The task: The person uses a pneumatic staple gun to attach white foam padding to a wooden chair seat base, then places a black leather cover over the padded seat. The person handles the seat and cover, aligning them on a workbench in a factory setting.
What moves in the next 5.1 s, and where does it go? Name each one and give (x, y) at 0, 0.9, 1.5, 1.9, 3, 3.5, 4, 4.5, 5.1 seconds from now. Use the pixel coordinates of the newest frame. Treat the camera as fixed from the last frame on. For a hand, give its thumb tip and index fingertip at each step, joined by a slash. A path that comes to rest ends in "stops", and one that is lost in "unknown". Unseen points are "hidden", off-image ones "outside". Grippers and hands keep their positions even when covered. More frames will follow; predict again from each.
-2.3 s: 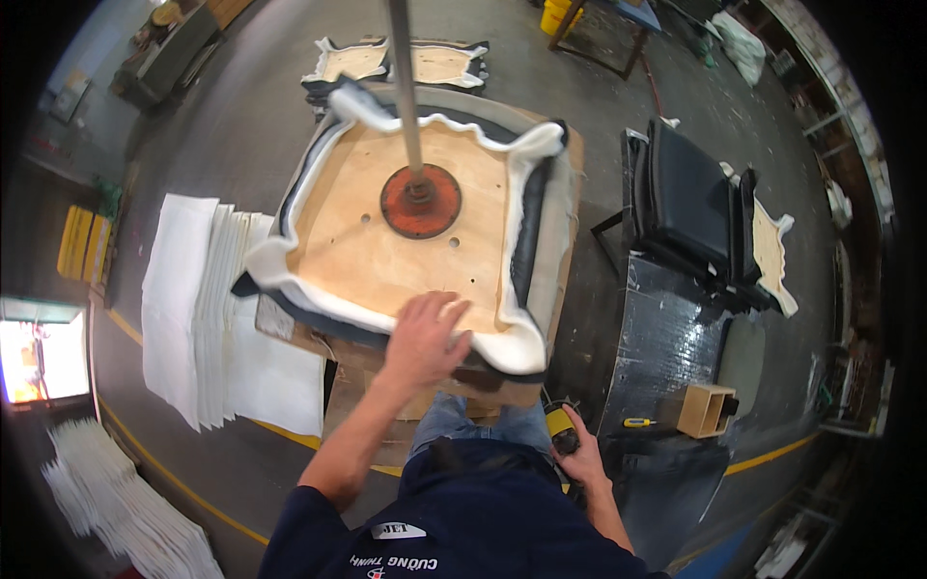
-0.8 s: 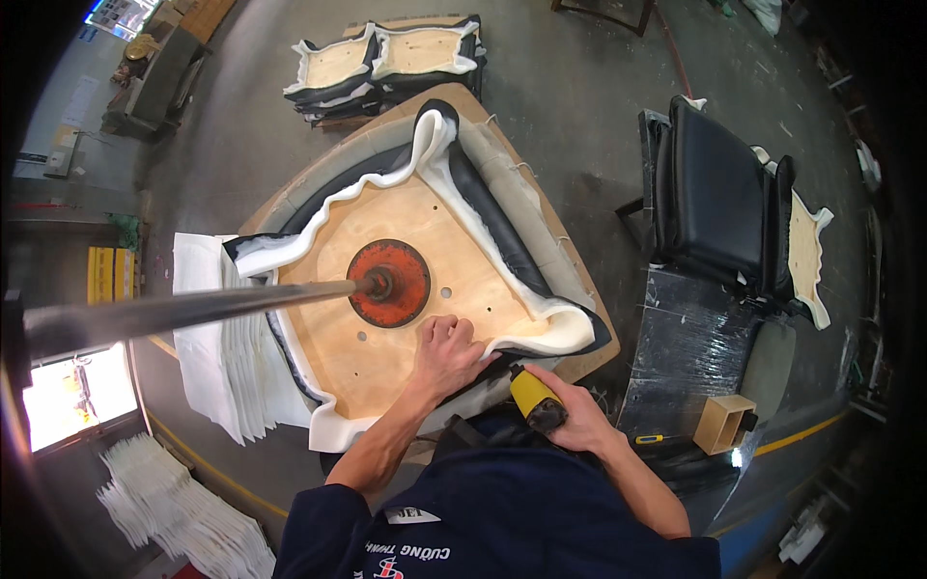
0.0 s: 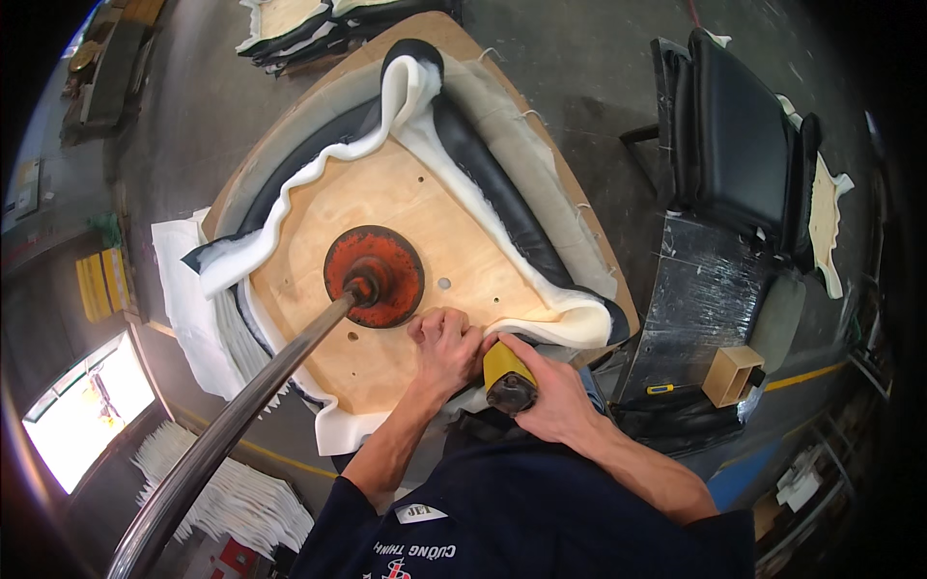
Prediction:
yellow pneumatic staple gun: (507, 376) (516, 408) (547, 378) (515, 438) (484, 414) (494, 402) (576, 338) (563, 342) (540, 348)
wooden chair seat with white foam and black cover: (388, 278) (383, 278) (381, 297) (378, 295) (387, 281) (385, 283) (383, 303) (386, 273) (389, 274)
rotating work board with grey padded rim: (529, 188) (554, 295) (554, 310) (554, 319) (398, 297) (398, 297) (404, 312) (386, 307) (363, 334)
left hand: (490, 338)/(472, 338) (390, 419)/(388, 410) (437, 409)/(414, 401) (454, 413)/(436, 410) (456, 383)/(441, 375) (448, 372)/(433, 365) (507, 357)/(459, 330) (507, 326)/(489, 328) (503, 323)/(488, 329)
right hand: (506, 401)/(502, 335) (512, 418)/(517, 376) (528, 392)/(551, 353) (504, 444)/(517, 411) (468, 430)/(477, 379) (483, 425)/(485, 370) (560, 363)/(571, 303) (543, 369)/(546, 307) (525, 373)/(524, 313)

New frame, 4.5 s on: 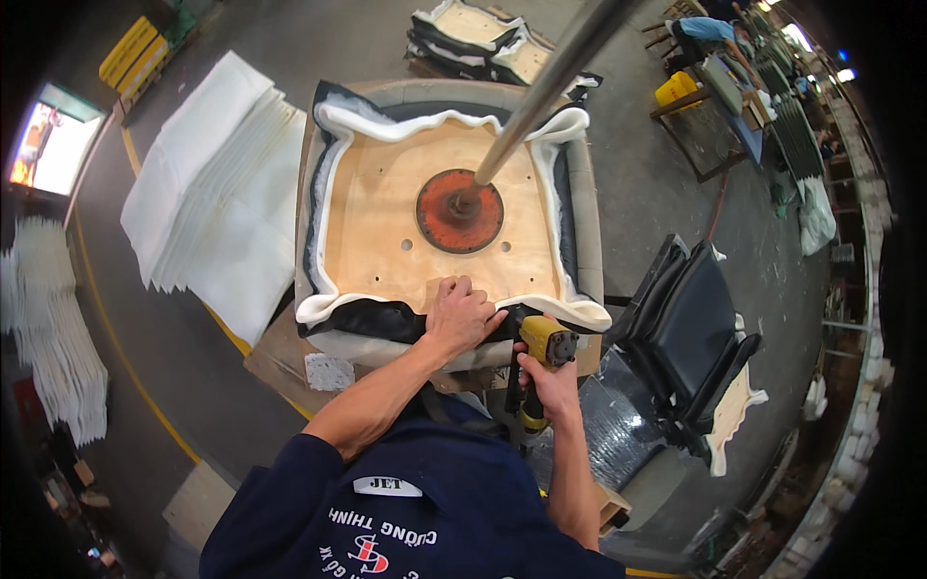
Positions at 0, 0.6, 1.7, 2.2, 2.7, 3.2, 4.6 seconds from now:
yellow pneumatic staple gun: (543, 346) (528, 339) (530, 334) (522, 335) (514, 332) (533, 341) (526, 354)
left hand: (502, 317)/(482, 314) (501, 313)/(485, 312) (487, 320)/(467, 319) (489, 314)/(470, 316) (483, 304)/(471, 309) (485, 323)/(461, 316) (473, 322)/(453, 311)
right hand: (519, 359)/(542, 317) (507, 352)/(527, 310) (504, 353)/(523, 310) (498, 354)/(517, 307) (493, 352)/(509, 305) (506, 362)/(531, 312) (503, 369)/(526, 322)

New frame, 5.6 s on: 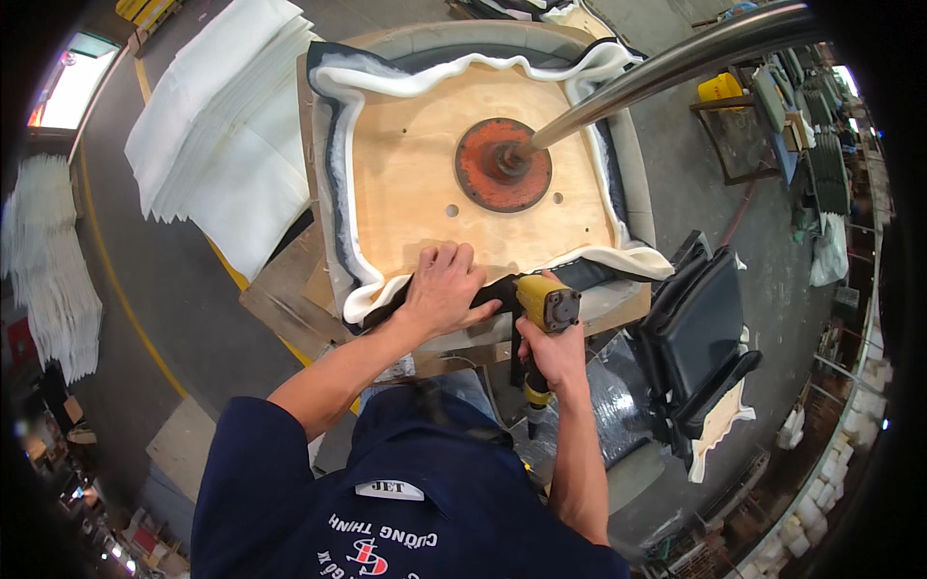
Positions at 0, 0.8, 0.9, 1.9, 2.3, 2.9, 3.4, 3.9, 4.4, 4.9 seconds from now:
yellow pneumatic staple gun: (545, 308) (543, 319) (541, 346) (534, 336) (527, 330) (526, 331) (531, 324) (513, 325) (512, 334) (511, 334)
left hand: (494, 294)/(473, 284) (504, 284)/(488, 282) (504, 282)/(486, 281) (492, 299)/(477, 284) (496, 295)/(482, 288) (491, 291)/(478, 283) (489, 285)/(483, 276) (486, 291)/(481, 282) (484, 290)/(483, 280) (471, 303)/(488, 250)
right hand: (520, 324)/(540, 277) (516, 340)/(541, 286) (516, 358)/(544, 304) (502, 351)/(538, 302) (497, 346)/(528, 296) (495, 345)/(533, 295) (498, 341)/(535, 291) (486, 341)/(519, 291) (480, 350)/(516, 299) (480, 347)/(518, 296)

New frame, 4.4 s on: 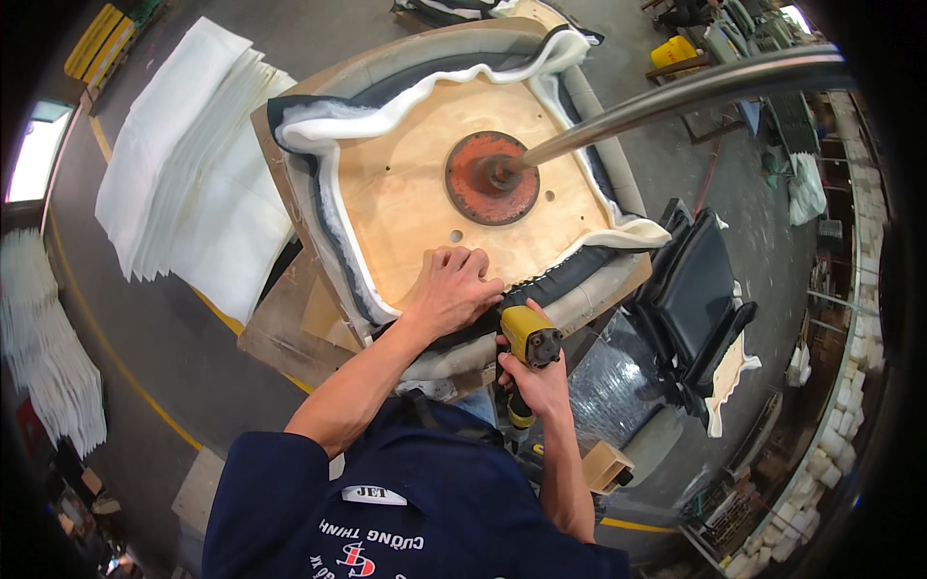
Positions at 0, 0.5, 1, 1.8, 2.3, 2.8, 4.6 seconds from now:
yellow pneumatic staple gun: (529, 337) (529, 338) (519, 322) (519, 328) (553, 417) (541, 424) (564, 331)
wooden chair seat with white foam and black cover: (466, 193) (470, 188) (466, 191) (468, 192) (475, 204) (486, 199) (484, 191)
rotating work board with grey padded rim: (461, 206) (461, 206) (461, 206) (461, 206) (473, 218) (481, 214) (471, 199)
left hand: (494, 300)/(492, 290) (483, 313)/(492, 262) (484, 308)/(498, 259) (475, 313)/(490, 259) (453, 314)/(460, 270) (508, 315)/(500, 271) (529, 306)/(525, 287)
right hand: (502, 358)/(526, 303) (502, 355)/(528, 301) (495, 342)/(517, 293) (499, 351)/(520, 298) (529, 426)/(563, 391) (524, 437)/(552, 402) (551, 352)/(564, 305)

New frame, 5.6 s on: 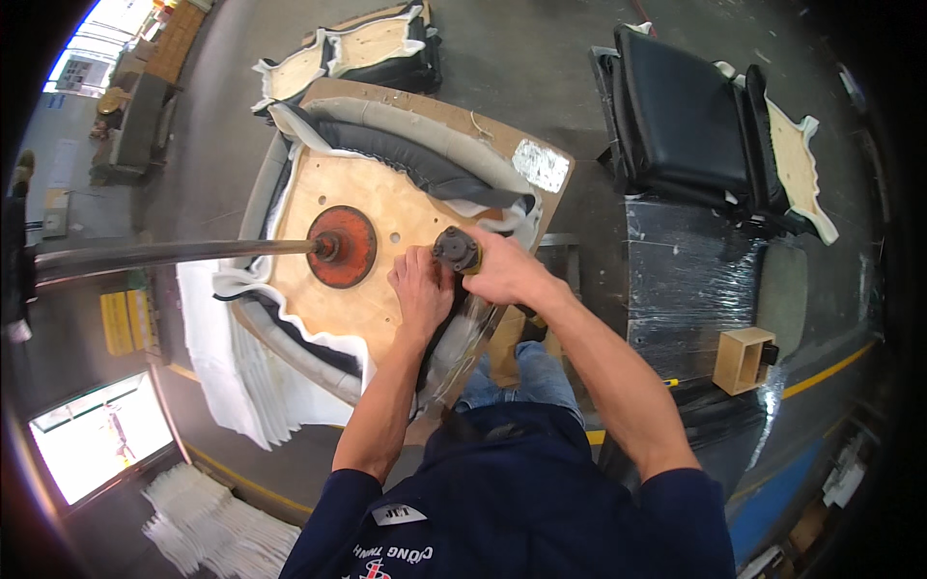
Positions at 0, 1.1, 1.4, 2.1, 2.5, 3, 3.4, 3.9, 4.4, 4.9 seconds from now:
yellow pneumatic staple gun: (459, 252) (456, 347) (447, 336) (488, 325) (518, 287) (514, 282) (497, 284) (499, 276) (490, 279) (483, 288)
left hand: (449, 269)/(435, 251) (427, 345)/(419, 340) (433, 338)/(426, 331) (453, 360)/(451, 328) (479, 357)/(488, 317) (484, 341)/(495, 299) (486, 340)/(493, 297) (487, 330)/(491, 292) (486, 334)/(487, 301) (468, 353)/(475, 312)
right hand: (471, 282)/(461, 236) (446, 377)/(444, 323) (437, 375)/(441, 327) (473, 346)/(474, 333) (497, 309)/(502, 301) (500, 304)/(501, 290) (487, 311)/(488, 290) (489, 307)/(489, 269) (479, 309)/(479, 267) (474, 315)/(475, 277)

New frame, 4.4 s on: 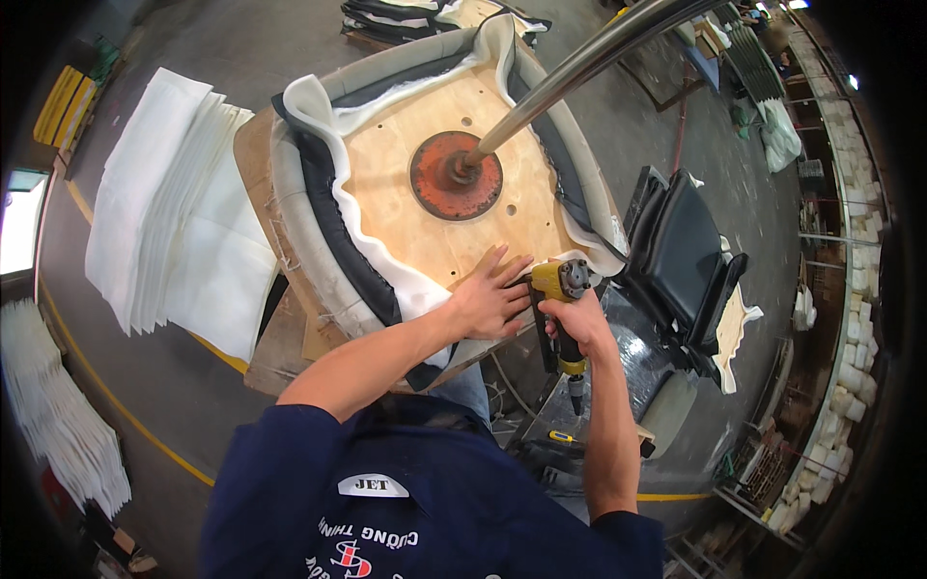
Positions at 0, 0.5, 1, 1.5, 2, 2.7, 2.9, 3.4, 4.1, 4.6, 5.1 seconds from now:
yellow pneumatic staple gun: (559, 287) (549, 290) (544, 288) (535, 291) (530, 293) (530, 307) (522, 307) (518, 307) (513, 308) (529, 335) (528, 427)
rotating work board with grey padded rim: (435, 210) (435, 210) (435, 210) (435, 210) (435, 210) (435, 210) (435, 210) (435, 210) (435, 210) (435, 209) (458, 216)
left hand: (517, 329)/(523, 300) (492, 339)/(517, 305) (496, 337)/(516, 300) (495, 336)/(507, 303) (498, 333)/(504, 302) (478, 348)/(492, 311) (479, 347)/(492, 310) (473, 347)/(485, 311) (474, 348)/(487, 316) (461, 354)/(474, 328) (351, 321)/(373, 308)
right hand: (541, 306)/(546, 270) (534, 308)/(538, 276) (526, 312)/(531, 277) (518, 312)/(519, 300) (512, 315)/(513, 300) (512, 329)/(519, 284) (504, 327)/(509, 293) (500, 329)/(505, 289) (495, 329)/(494, 307) (506, 357)/(527, 311) (511, 430)/(539, 412)

